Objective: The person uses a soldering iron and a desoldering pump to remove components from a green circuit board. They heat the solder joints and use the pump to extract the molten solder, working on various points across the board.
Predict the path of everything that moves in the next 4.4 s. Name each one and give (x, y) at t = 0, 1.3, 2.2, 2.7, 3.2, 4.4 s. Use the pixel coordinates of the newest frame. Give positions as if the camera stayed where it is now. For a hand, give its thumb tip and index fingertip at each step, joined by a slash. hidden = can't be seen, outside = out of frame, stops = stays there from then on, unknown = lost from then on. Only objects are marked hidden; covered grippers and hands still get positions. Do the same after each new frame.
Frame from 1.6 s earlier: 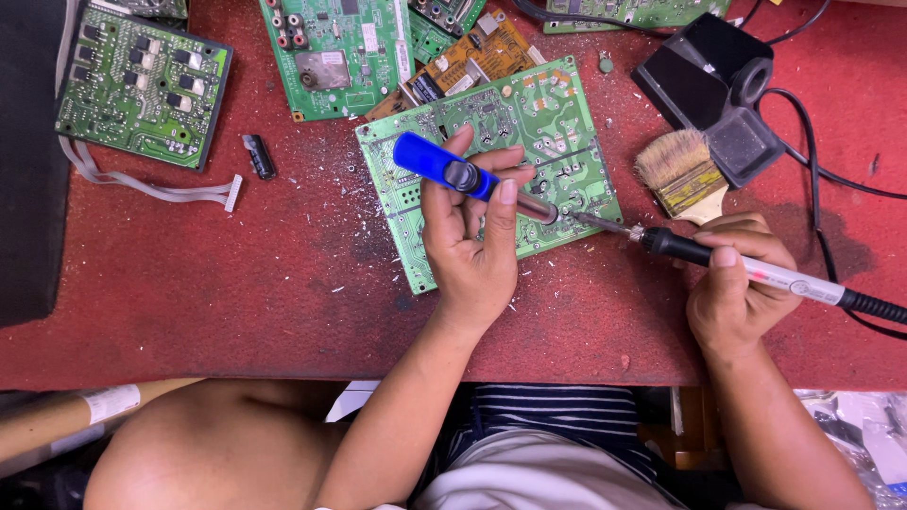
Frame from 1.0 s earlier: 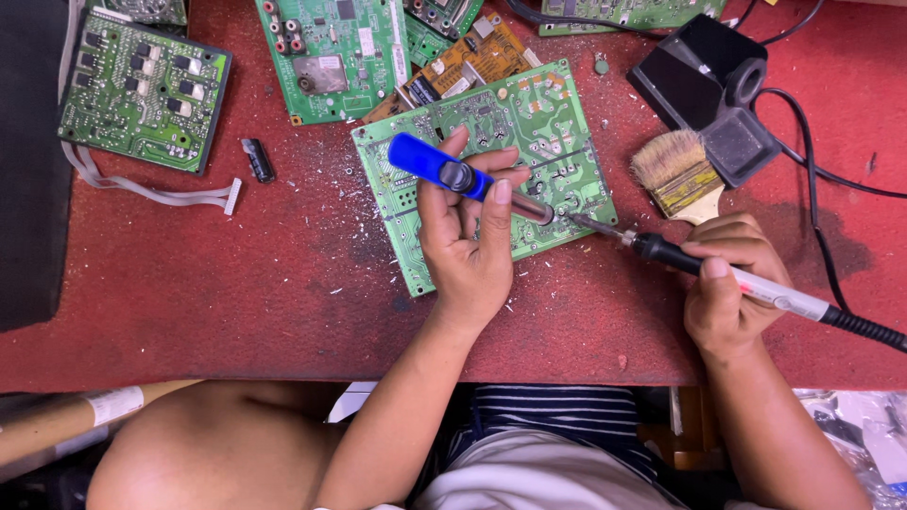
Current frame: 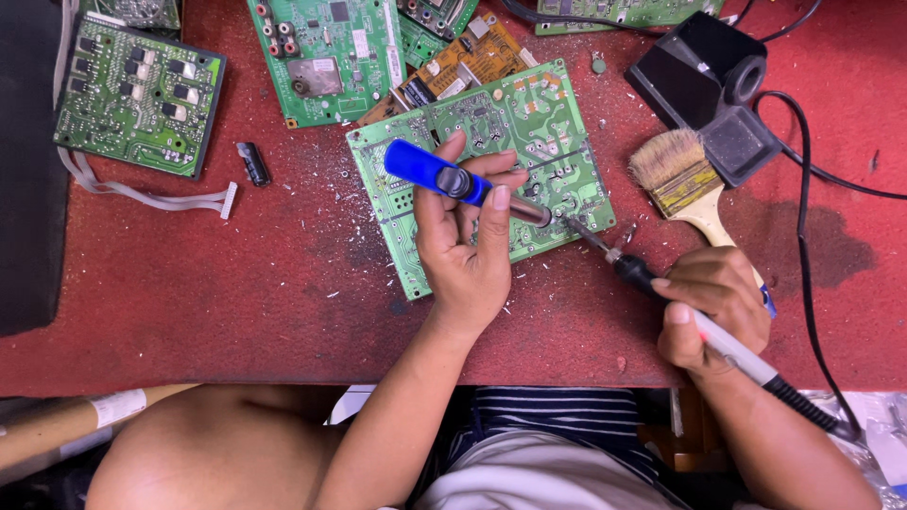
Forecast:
soldering iron: (703, 323) (714, 309) (723, 288) (726, 284) (723, 283) (718, 292)
right hand: (679, 305)/(664, 290) (695, 290)/(680, 275) (679, 271)/(735, 272) (675, 277)/(699, 265) (700, 283)/(694, 257) (684, 290)/(693, 254)

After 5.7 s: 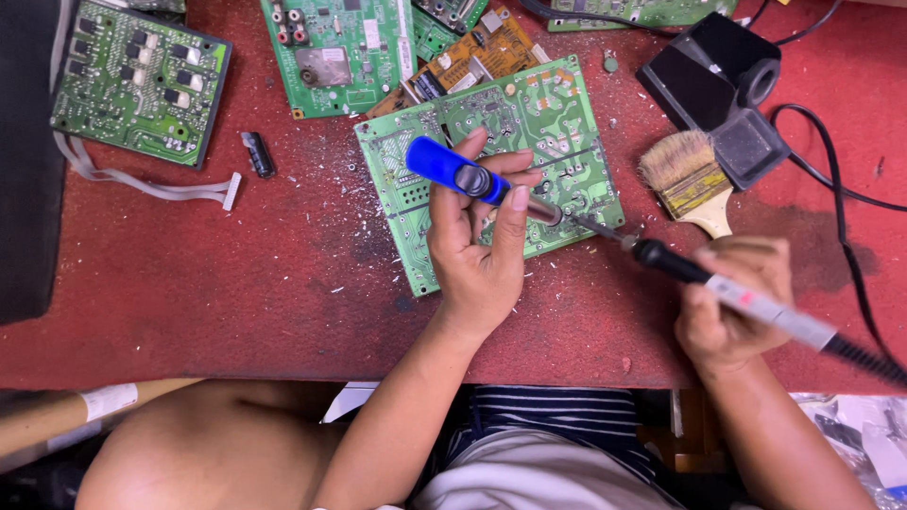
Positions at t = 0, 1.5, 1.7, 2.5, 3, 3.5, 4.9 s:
soldering iron: (731, 293) (741, 283) (749, 281) (748, 274) (747, 276) (743, 281) (734, 294)
left hand: (518, 194)/(482, 140) (513, 194)/(475, 142) (512, 195)/(475, 142) (512, 195)/(475, 143) (514, 195)/(476, 143) (514, 194)/(474, 142) (503, 196)/(463, 144)
right hand: (698, 289)/(707, 258) (702, 269)/(710, 251) (721, 271)/(719, 255) (729, 262)/(713, 249) (727, 265)/(711, 251) (723, 268)/(706, 256) (717, 283)/(696, 268)

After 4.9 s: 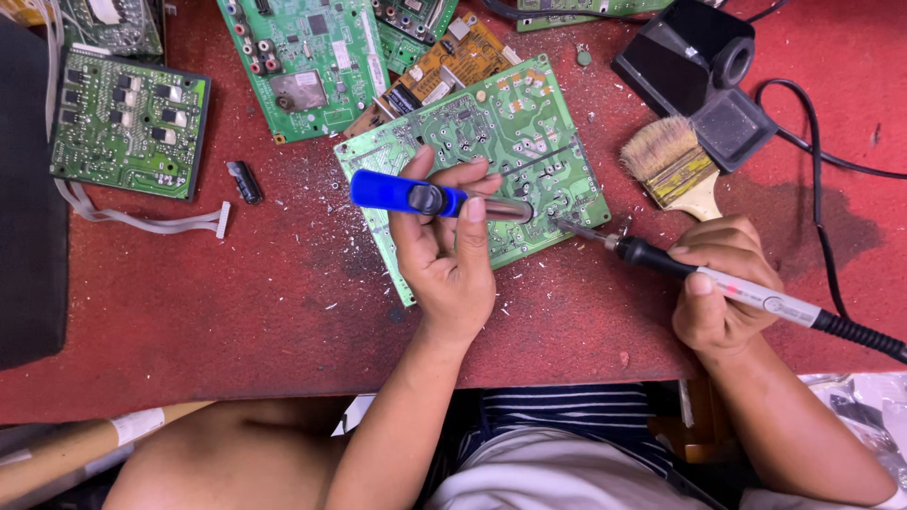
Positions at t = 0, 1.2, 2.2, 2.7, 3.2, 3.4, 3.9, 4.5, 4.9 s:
blue desoldering pump: (441, 200) (443, 199) (444, 200) (443, 198) (445, 198) (444, 198) (443, 197) (435, 194) (392, 191)
soldering iron: (720, 282) (719, 284) (722, 273) (718, 277) (713, 291) (717, 277) (735, 226) (666, 102) (537, 111)
left hand: (473, 205)/(429, 159) (477, 204)/(434, 157) (477, 205)/(436, 158) (476, 203)/(435, 156) (478, 203)/(435, 157) (478, 202)/(435, 155) (476, 202)/(433, 153) (462, 201)/(423, 152) (412, 190)/(368, 152)
right hand: (700, 272)/(681, 257) (694, 271)/(685, 257) (699, 264)/(688, 250) (694, 265)/(681, 251) (689, 277)/(672, 262) (694, 266)/(678, 249) (696, 213)/(679, 205) (617, 126)/(627, 131) (511, 150)/(556, 150)

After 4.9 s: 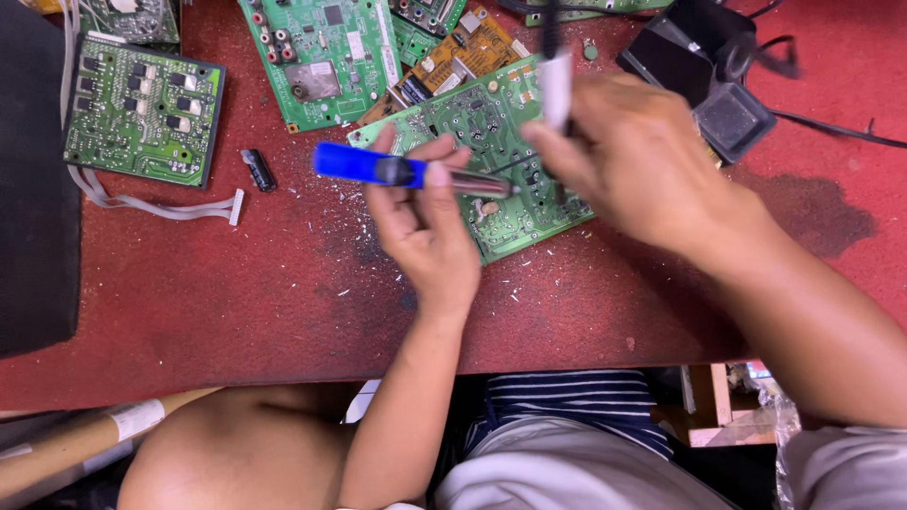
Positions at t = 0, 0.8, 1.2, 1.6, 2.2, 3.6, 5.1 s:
blue desoldering pump: (414, 173) (350, 173) (358, 173) (363, 171) (364, 174) (462, 212) (453, 199)
soldering iron: (556, 96) (630, 336) (675, 319) (673, 318) (672, 310) (730, 246) (736, 243)
left hand: (435, 172)/(390, 135) (356, 170)/(315, 142) (368, 168)/(323, 138) (376, 168)/(330, 138) (377, 170)/(332, 139) (501, 205)/(458, 161) (486, 204)/(440, 152)
right hand: (530, 134)/(573, 135) (593, 316)/(596, 284) (655, 309)/(657, 293) (654, 314)/(655, 293) (654, 305)/(656, 288) (728, 229)/(714, 236) (735, 227)/(717, 231)

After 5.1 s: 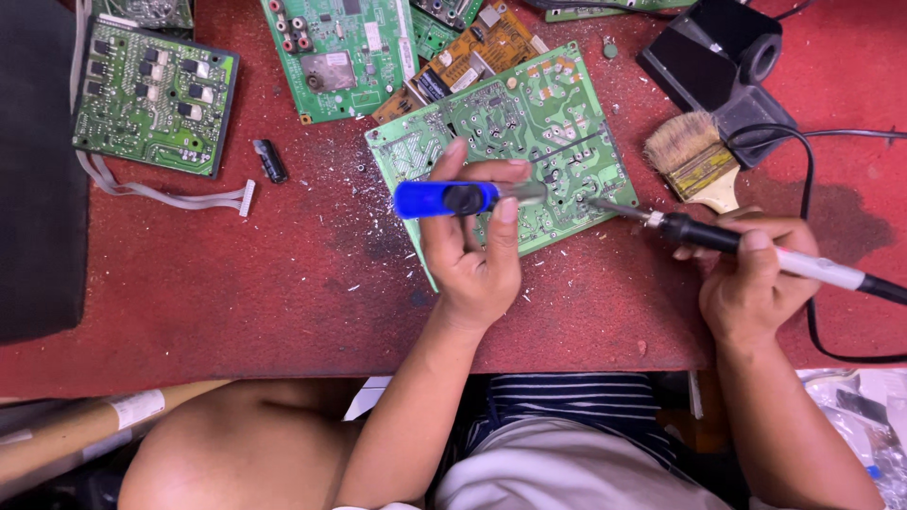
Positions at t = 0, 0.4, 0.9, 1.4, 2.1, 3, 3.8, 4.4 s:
blue desoldering pump: (472, 197) (492, 193) stops
left hand: (506, 203)/(461, 149) (526, 203)/(489, 146) stops

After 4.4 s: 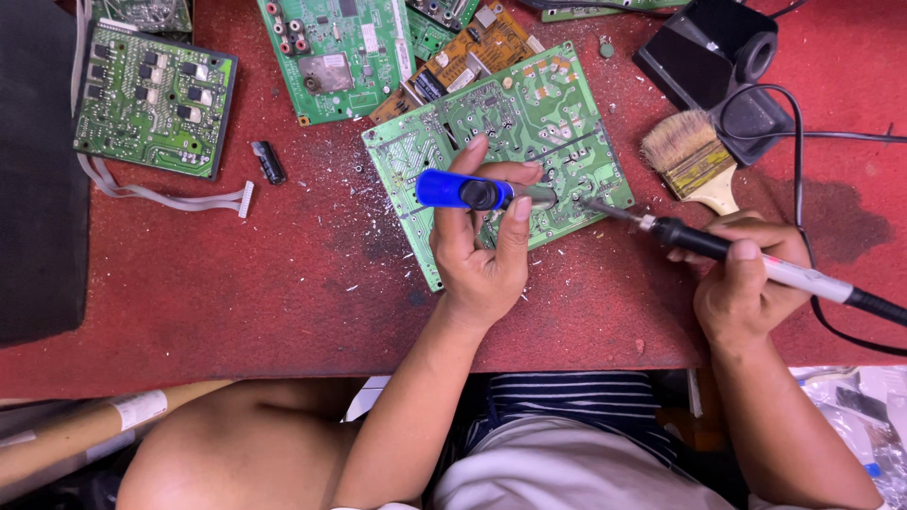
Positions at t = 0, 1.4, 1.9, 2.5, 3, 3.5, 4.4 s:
blue desoldering pump: (485, 193) (491, 194) (489, 195) (490, 201) (499, 199) stops
soldering iron: (743, 258) (760, 261) (760, 263) (741, 265) (738, 265) (731, 284) (735, 279)
right hand: (742, 238)/(724, 237) (750, 241)/(730, 233) (747, 241)/(725, 234) (719, 242)/(703, 234) (718, 243)/(705, 238) (714, 261)/(703, 252) (718, 255)/(705, 248)

